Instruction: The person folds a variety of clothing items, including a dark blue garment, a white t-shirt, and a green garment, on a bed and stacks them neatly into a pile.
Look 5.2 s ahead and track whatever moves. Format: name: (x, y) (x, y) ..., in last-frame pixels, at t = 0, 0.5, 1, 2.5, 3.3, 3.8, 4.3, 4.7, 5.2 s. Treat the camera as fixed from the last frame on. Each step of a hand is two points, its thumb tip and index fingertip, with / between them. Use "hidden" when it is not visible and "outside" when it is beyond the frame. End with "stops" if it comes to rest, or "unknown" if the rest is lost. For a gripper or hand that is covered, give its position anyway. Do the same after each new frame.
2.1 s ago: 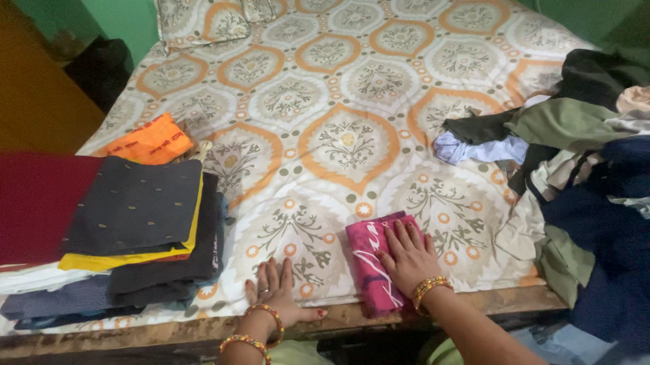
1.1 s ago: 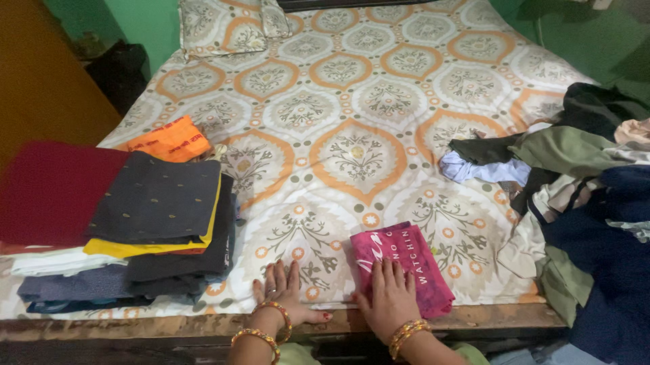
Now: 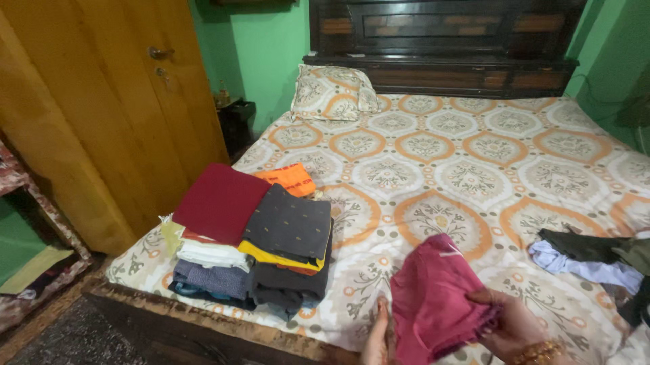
pink printed t-shirt: (439, 299) (403, 291) (329, 223) (288, 210) (288, 223) stops
left hand: (390, 298)/(398, 293) (368, 279)/(369, 266) (303, 205)/(302, 198) (257, 211)/(247, 195) (257, 217)/(248, 199) (262, 218)/(250, 198) (340, 241)/(334, 217) (429, 295)/(427, 285) (488, 316)/(484, 309)
right hand: (473, 295)/(464, 291) (451, 280)/(423, 273) (372, 231)/(365, 216) (293, 229)/(295, 210) (271, 240)/(276, 219) (278, 235)/(281, 210) (346, 272)/(349, 245) (457, 312)/(452, 296) (596, 339)/(586, 325)

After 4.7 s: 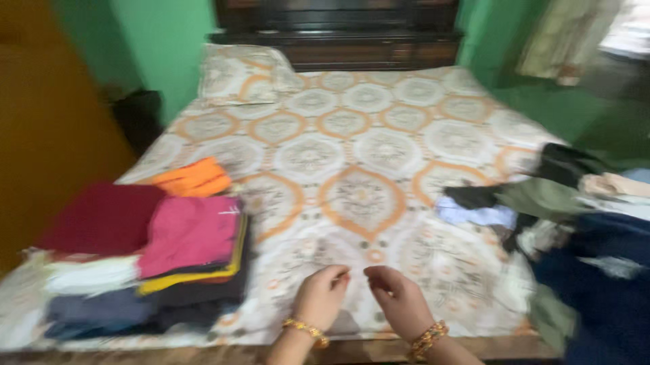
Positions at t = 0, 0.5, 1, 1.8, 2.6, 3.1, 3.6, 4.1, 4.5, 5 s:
dark blue garment with silver trim: (601, 279) (601, 279) outside (614, 311) (470, 290) (490, 285) (499, 337) (480, 342) (476, 346) (445, 319)
left hand: (347, 278)/(346, 269) (404, 284)/(401, 278) (430, 284)/(429, 277) (472, 292)/(470, 276) (430, 219)/(437, 210) (390, 237)/(384, 226) (500, 301)/(482, 299) (448, 252)/(450, 248) (451, 286)/(443, 267) (406, 256)/(407, 226)
right hand: (375, 288)/(370, 274) (488, 285)/(480, 275) (593, 264)/(604, 254) (540, 292)/(523, 289) (486, 298)/(485, 274) (585, 229)/(576, 228) (507, 254)/(493, 247) (497, 271)/(465, 267) (487, 268)/(462, 268) (464, 333)/(451, 321)

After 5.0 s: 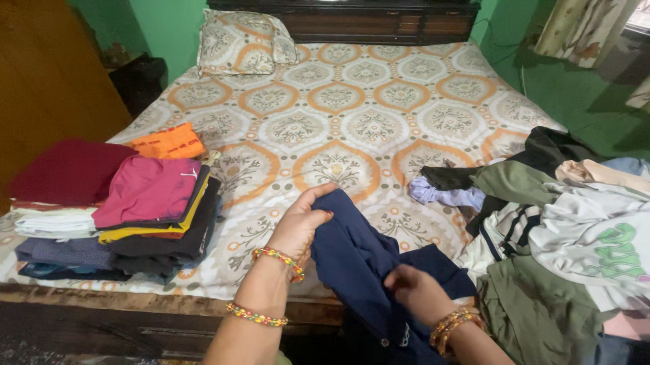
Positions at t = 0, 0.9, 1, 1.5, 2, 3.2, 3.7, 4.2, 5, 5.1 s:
dark blue garment with silver trim: (371, 279) (366, 267) (370, 257) (385, 218) (388, 227) (362, 245) (369, 235) (374, 241) (357, 254) (356, 255)
left hand: (331, 216)/(338, 188) (297, 200)/(297, 174) (290, 201)/(284, 173) (254, 182)/(267, 161) (252, 152)/(260, 152) (274, 292)/(253, 269) (281, 236)/(276, 223) (275, 223)/(265, 221) (289, 272)/(277, 265) (295, 261)/(281, 249)
right hand: (398, 296)/(388, 284) (410, 265)/(411, 254) (429, 243)/(436, 233) (480, 169)/(475, 153) (536, 178)/(515, 163) (439, 295)/(430, 284) (444, 292)/(439, 277) (439, 310)/(434, 286) (446, 301)/(442, 285) (447, 298)/(443, 283)

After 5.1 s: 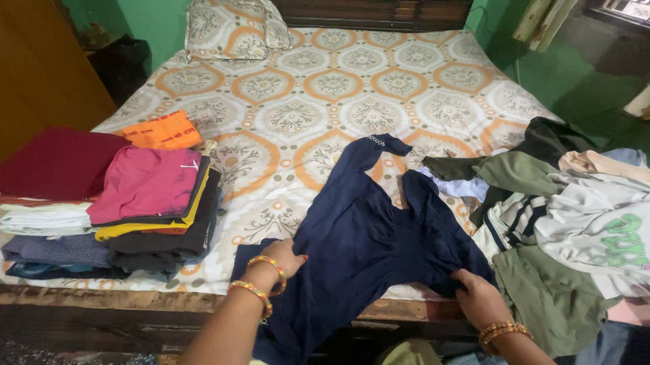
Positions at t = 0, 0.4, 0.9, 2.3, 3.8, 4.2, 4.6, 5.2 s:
dark blue garment with silver trim: (368, 248) (366, 250) (362, 247) (368, 268) (374, 241) (379, 242) (376, 246) (375, 245)
left hand: (306, 256)/(291, 245) (275, 245)/(271, 250) (283, 259)/(260, 270) (276, 313)/(277, 311) (305, 259)/(307, 267) (321, 229)/(336, 241) (320, 223)/(337, 232) (314, 219)/(316, 219)
right hand: (459, 289)/(454, 274) (458, 298)/(451, 279) (457, 300)/(452, 282) (486, 354)/(479, 331) (376, 291)/(370, 289) (349, 294)/(349, 278) (355, 283)/(346, 269) (402, 302)/(395, 290)

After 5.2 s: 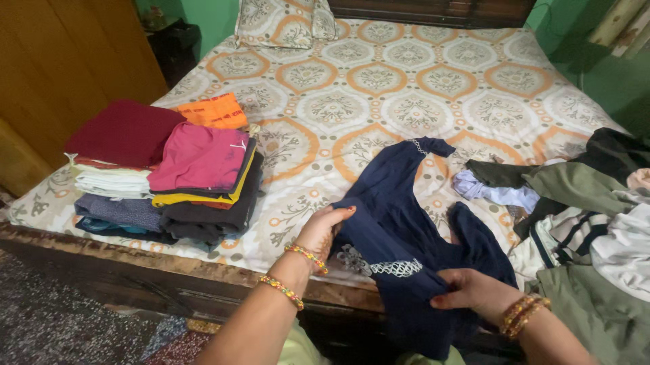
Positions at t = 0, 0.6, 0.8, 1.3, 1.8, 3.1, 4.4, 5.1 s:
dark blue garment with silver trim: (411, 243) (410, 234) (407, 233) (406, 227) (404, 233) (400, 237) (386, 253) (388, 248)
left hand: (351, 209)/(352, 210) (328, 247)/(322, 231) (322, 242)/(310, 227) (306, 212)/(311, 205) (312, 242)/(308, 231) (316, 246)/(304, 234) (270, 257)/(262, 251) (321, 248)/(318, 235)
right hand: (434, 305)/(427, 291) (492, 274)/(502, 263) (463, 280)/(465, 269) (461, 295)/(457, 282) (430, 312)/(443, 284) (462, 319)/(462, 284) (483, 323)/(467, 296) (473, 318)/(468, 309)

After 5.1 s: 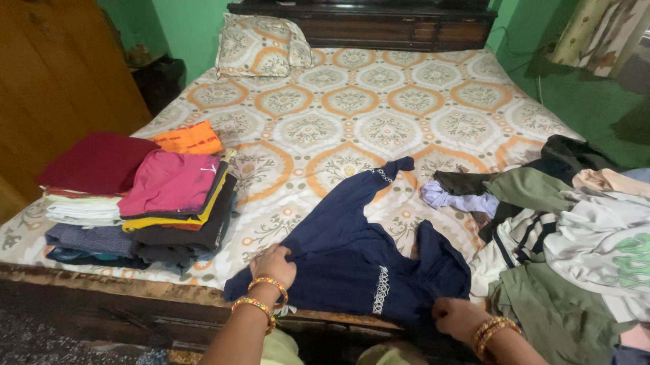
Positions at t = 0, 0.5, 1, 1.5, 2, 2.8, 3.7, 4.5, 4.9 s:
dark blue garment with silver trim: (355, 259) (344, 253) (332, 233) (342, 235) (338, 225) (337, 253) (347, 267) (347, 267) (341, 271)
left hand: (291, 264)/(288, 251) (285, 251)/(278, 239) (285, 250)/(277, 229) (291, 243)/(280, 223) (291, 237)/(280, 220) (319, 224)/(310, 186) (267, 204)/(271, 196) (250, 229)/(239, 227) (224, 246)/(213, 240)
right hand: (441, 323)/(436, 314) (417, 284)/(419, 263) (383, 218)/(385, 218) (372, 182)/(370, 183) (380, 148)/(383, 147) (308, 223)/(309, 202) (423, 255)/(411, 246) (429, 243)/(425, 239) (458, 300)/(460, 281)

